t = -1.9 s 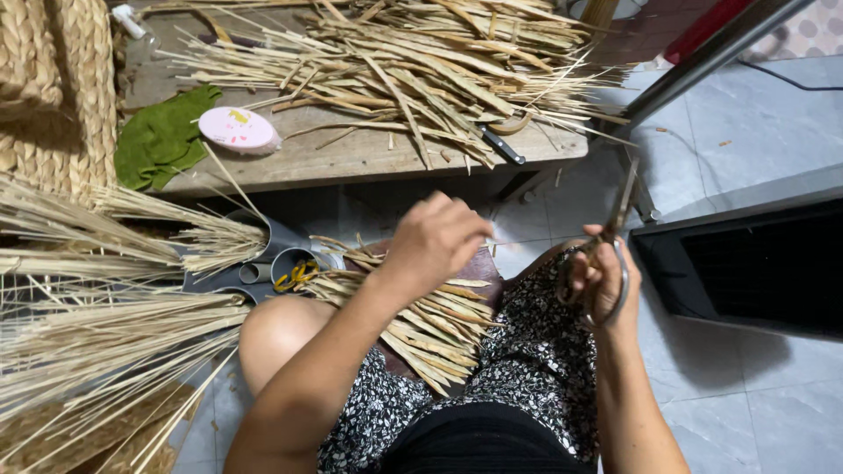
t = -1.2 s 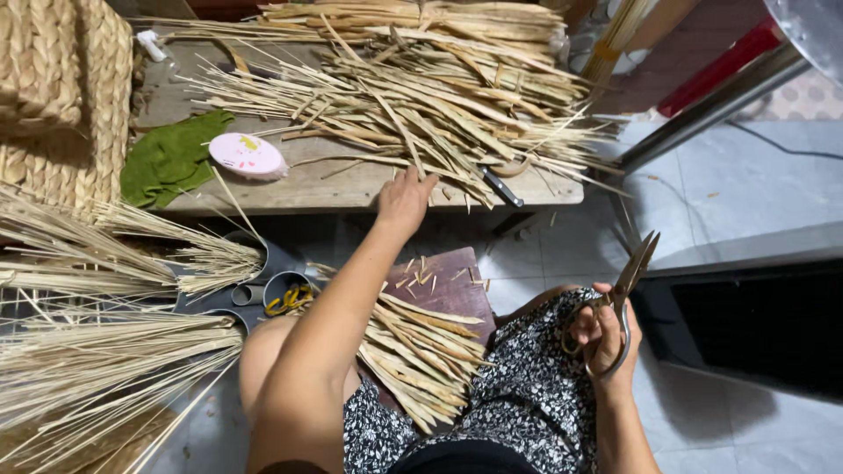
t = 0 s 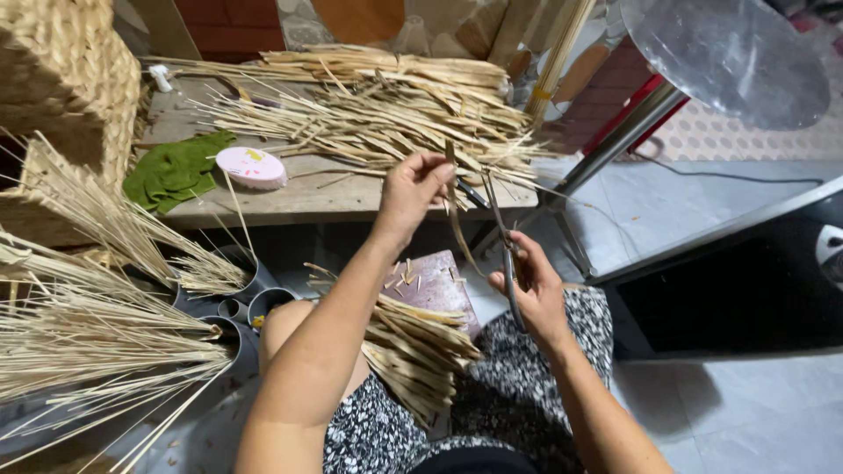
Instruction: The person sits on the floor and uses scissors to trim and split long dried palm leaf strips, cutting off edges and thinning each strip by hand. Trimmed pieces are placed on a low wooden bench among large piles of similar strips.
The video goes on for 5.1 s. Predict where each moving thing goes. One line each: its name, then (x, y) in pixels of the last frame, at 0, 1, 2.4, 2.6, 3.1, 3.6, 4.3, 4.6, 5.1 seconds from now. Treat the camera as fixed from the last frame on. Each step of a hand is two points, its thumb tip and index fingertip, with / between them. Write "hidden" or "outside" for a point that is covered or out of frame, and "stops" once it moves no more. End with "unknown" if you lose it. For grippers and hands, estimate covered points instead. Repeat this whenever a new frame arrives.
large metal scissors: (506, 248) (456, 215) (454, 221) (454, 221) (548, 185) (533, 190) (518, 186) (527, 185) (499, 197)
curved brownish palm leaf strip: (453, 217) (449, 221) (441, 249) (441, 251) hidden hidden hidden hidden hidden
pale tan palm leaf strip: hidden hidden hidden hidden hidden hidden (439, 174) (500, 204) (463, 249)
left hand: (449, 168)/(450, 165) (444, 185)/(444, 190) (445, 197)/(440, 194) (445, 197)/(440, 194) (473, 275)/(470, 269) (433, 199)/(434, 193) (437, 181)/(436, 178) (483, 220)/(474, 218) (472, 219)/(468, 214)
right hand: (490, 277)/(508, 235) (448, 245)/(463, 204) (446, 250)/(448, 217) (447, 250)/(448, 218) (544, 192)/(529, 184) (530, 193)/(517, 187) (506, 190)/(503, 177) (502, 203)/(515, 180) (481, 214)/(488, 191)

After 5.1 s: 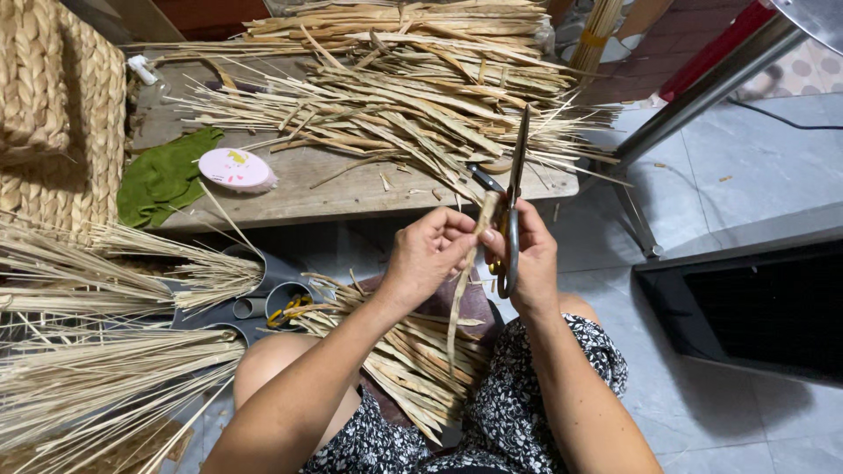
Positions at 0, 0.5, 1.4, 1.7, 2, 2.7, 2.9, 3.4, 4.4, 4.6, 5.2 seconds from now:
large metal scissors: (511, 208) (471, 240) (478, 222) (482, 220) (478, 223) (469, 240) (471, 240) (469, 238) (572, 205) (549, 199) (547, 196)
pale tan palm leaf strip: (464, 274) (456, 259) (459, 256) (465, 262) (464, 260) (448, 268) (451, 272) (455, 275) hidden hidden hidden
left hand: (475, 237)/(471, 228) (448, 211)/(445, 205) (450, 214)/(450, 210) (446, 215)/(464, 209) (441, 210)/(453, 203) (442, 206)/(447, 203) (444, 208)/(452, 205) (446, 209)/(452, 211) (458, 235)/(460, 224) (442, 176)/(451, 167) (439, 118)/(438, 115)
right hand: (485, 233)/(499, 198) (449, 263)/(463, 216) (455, 255)/(465, 221) (464, 266)/(459, 229) (462, 264)/(458, 233) (451, 265)/(455, 228) (451, 263)/(454, 228) (455, 264)/(455, 237) (569, 216)/(549, 201) (539, 208)/(525, 197) (538, 205)/(522, 196)

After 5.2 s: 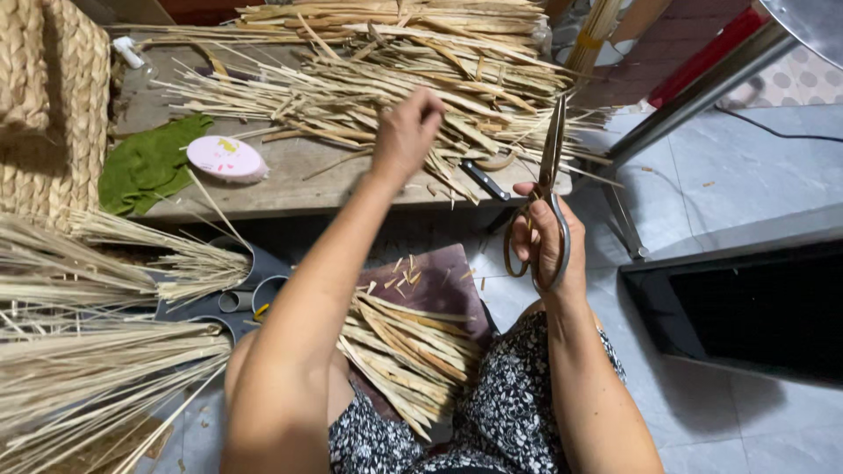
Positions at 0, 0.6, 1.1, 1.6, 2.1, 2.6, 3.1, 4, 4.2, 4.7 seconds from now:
large metal scissors: (544, 192) (549, 241) (475, 235) (446, 230) (458, 238) (477, 234) (479, 246) (459, 250) (492, 239) (617, 193)
long tan palm leaf strip: (435, 142) (366, 202) (427, 232) (444, 247) (453, 271) (469, 310) (449, 292) (455, 315) (444, 300) hidden
left hand: (436, 112)/(435, 109) (367, 144)/(366, 140) (405, 188)/(409, 181) (423, 208)/(426, 202) (435, 227)/(442, 221) (428, 240)/(451, 228) (430, 232)/(429, 226) (437, 235)/(437, 228) (435, 233)/(432, 224) (479, 367)/(482, 343)
right hand: (535, 201)/(519, 192) (525, 267)/(529, 233) (451, 279)/(475, 210) (430, 274)/(450, 210) (445, 282)/(460, 227) (460, 282)/(447, 247) (457, 273)/(455, 234) (445, 290)/(445, 257) (474, 260)/(467, 238) (622, 209)/(588, 191)

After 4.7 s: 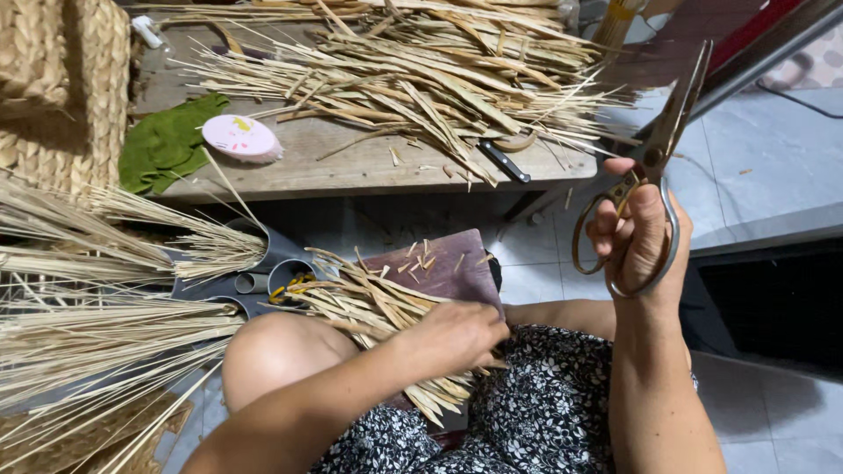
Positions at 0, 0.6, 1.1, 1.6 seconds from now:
large metal scissors: (648, 169) (588, 162) (594, 171) (542, 196)
wide tan palm leaf strip: (436, 121) (437, 112) (497, 105) (458, 202)
left hand: (493, 353)/(497, 329) (453, 143)/(462, 138) (470, 96)/(471, 91) (448, 142)/(452, 132)
right hand: (654, 185)/(615, 168) (571, 179)/(557, 165) (576, 186)/(559, 173) (507, 240)/(541, 177)

